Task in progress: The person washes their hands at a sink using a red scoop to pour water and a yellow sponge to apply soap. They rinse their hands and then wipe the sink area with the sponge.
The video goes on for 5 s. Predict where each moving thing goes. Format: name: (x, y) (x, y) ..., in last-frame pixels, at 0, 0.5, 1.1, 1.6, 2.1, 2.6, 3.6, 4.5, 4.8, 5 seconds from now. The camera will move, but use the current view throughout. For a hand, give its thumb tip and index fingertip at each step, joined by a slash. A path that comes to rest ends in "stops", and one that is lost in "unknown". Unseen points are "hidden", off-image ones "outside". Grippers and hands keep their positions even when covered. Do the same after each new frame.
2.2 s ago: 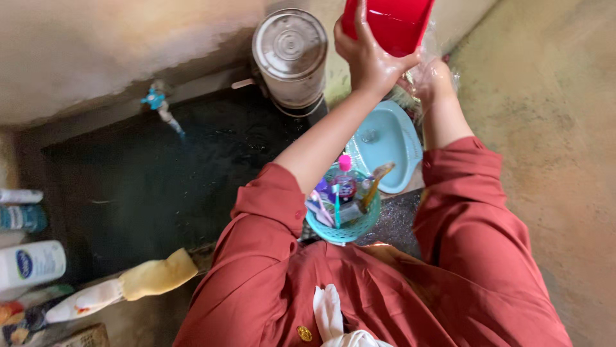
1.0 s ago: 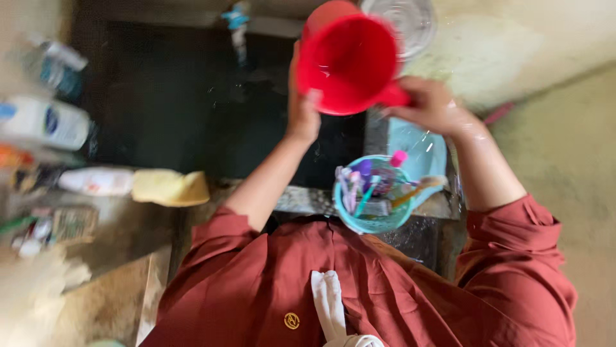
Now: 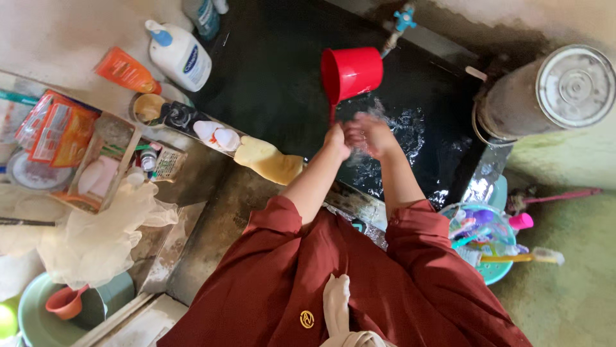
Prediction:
red plastic water scoop: (352, 72) (345, 65) (345, 50) (317, 48) stops
yellow sponge: (268, 160) (268, 160) (268, 160) (268, 160) (268, 160) (241, 156) (242, 187) (254, 171) (243, 171) (233, 181)
left hand: (338, 121)/(350, 123) (326, 91)/(331, 99) (336, 79)/(343, 78) (338, 109)/(346, 111) (259, 169)/(257, 165) (215, 186)/(213, 179) (228, 207)/(236, 197) (244, 186)/(250, 180) (232, 186)/(239, 181) (231, 191)/(236, 190)
right hand: (360, 122)/(356, 123) (379, 137)/(378, 141) (337, 74)/(330, 72) (343, 90)/(337, 91) (354, 127)/(352, 136) (239, 187)/(234, 170) (316, 147)/(306, 151) (278, 151)/(280, 154) (226, 181)/(225, 173) (214, 201)/(215, 182)

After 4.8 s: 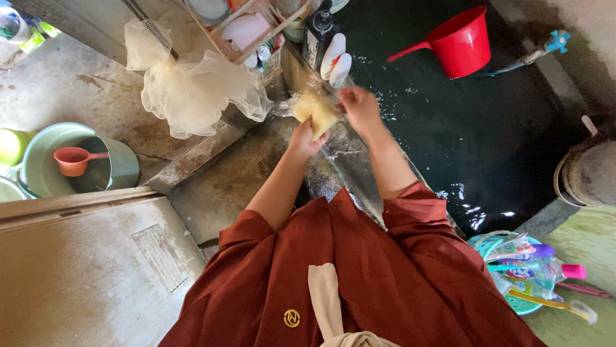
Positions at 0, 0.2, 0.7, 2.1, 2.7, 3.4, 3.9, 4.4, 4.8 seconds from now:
yellow sponge: (315, 112) (309, 113) (287, 106) (301, 117) (392, 166) (362, 136) (347, 113) (386, 163) (415, 232)
left hand: (312, 115)/(319, 114) (310, 118)/(315, 119) (278, 108)/(290, 107) (281, 106)/(298, 106) (348, 117)/(332, 109) (335, 117)/(330, 114) (334, 123)/(332, 119) (350, 143)/(344, 137) (353, 152)/(348, 152)
right hand: (335, 99)/(334, 93) (313, 110)/(317, 96) (294, 111)/(299, 101) (301, 132)/(305, 108) (395, 178)/(390, 165) (369, 150)/(356, 134) (353, 129)/(349, 112) (385, 180)/(392, 166) (410, 244)/(425, 232)

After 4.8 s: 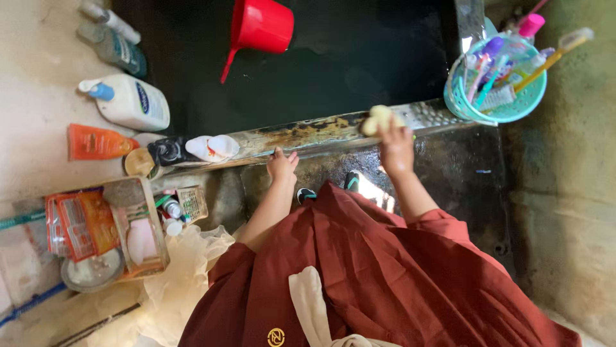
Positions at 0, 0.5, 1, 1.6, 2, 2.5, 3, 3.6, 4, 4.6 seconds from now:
yellow sponge: (380, 120) (409, 115) (408, 113) (309, 129) (294, 130) (407, 104) (323, 122) (258, 141) (249, 127) (248, 125)
left hand: (278, 147)/(278, 148) (282, 145)/(284, 147) (277, 147)/(281, 151) (286, 151)/(273, 153) (295, 151)/(295, 129) (397, 123)/(405, 106) (316, 142)/(319, 125) (264, 158)/(257, 145) (256, 148)/(247, 134) (253, 139)/(245, 129)
right hand: (384, 141)/(377, 123) (416, 133)/(410, 118) (413, 127)/(413, 115) (326, 144)/(308, 131) (314, 150)/(299, 140) (412, 124)/(406, 114) (335, 140)/(324, 133) (276, 155)/(260, 149) (264, 143)/(251, 138) (263, 140)/(249, 135)

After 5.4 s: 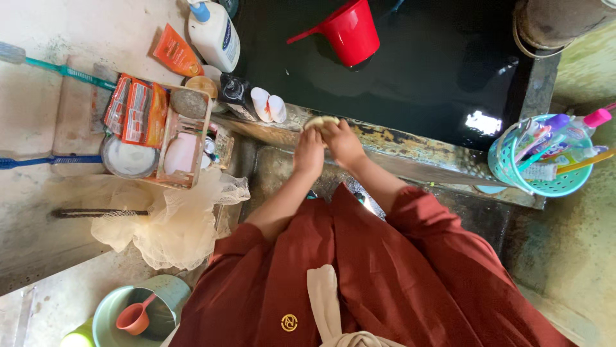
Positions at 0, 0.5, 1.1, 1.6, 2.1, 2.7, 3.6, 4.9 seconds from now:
yellow sponge: (321, 124) (320, 122) (327, 128) (327, 121) (319, 116) (307, 118) (337, 132) (361, 125)
left hand: (316, 140)/(314, 130) (317, 137)/(313, 127) (322, 142)/(320, 133) (324, 140)/(321, 132) (312, 135)/(310, 124) (303, 132)/(301, 124) (331, 142)/(330, 136) (352, 136)/(350, 128)
right hand: (329, 142)/(320, 133) (327, 139)/(319, 130) (332, 146)/(325, 135) (332, 140)/(325, 130) (325, 137)/(315, 127) (317, 139)/(305, 128) (341, 151)/(335, 139) (364, 147)/(358, 135)

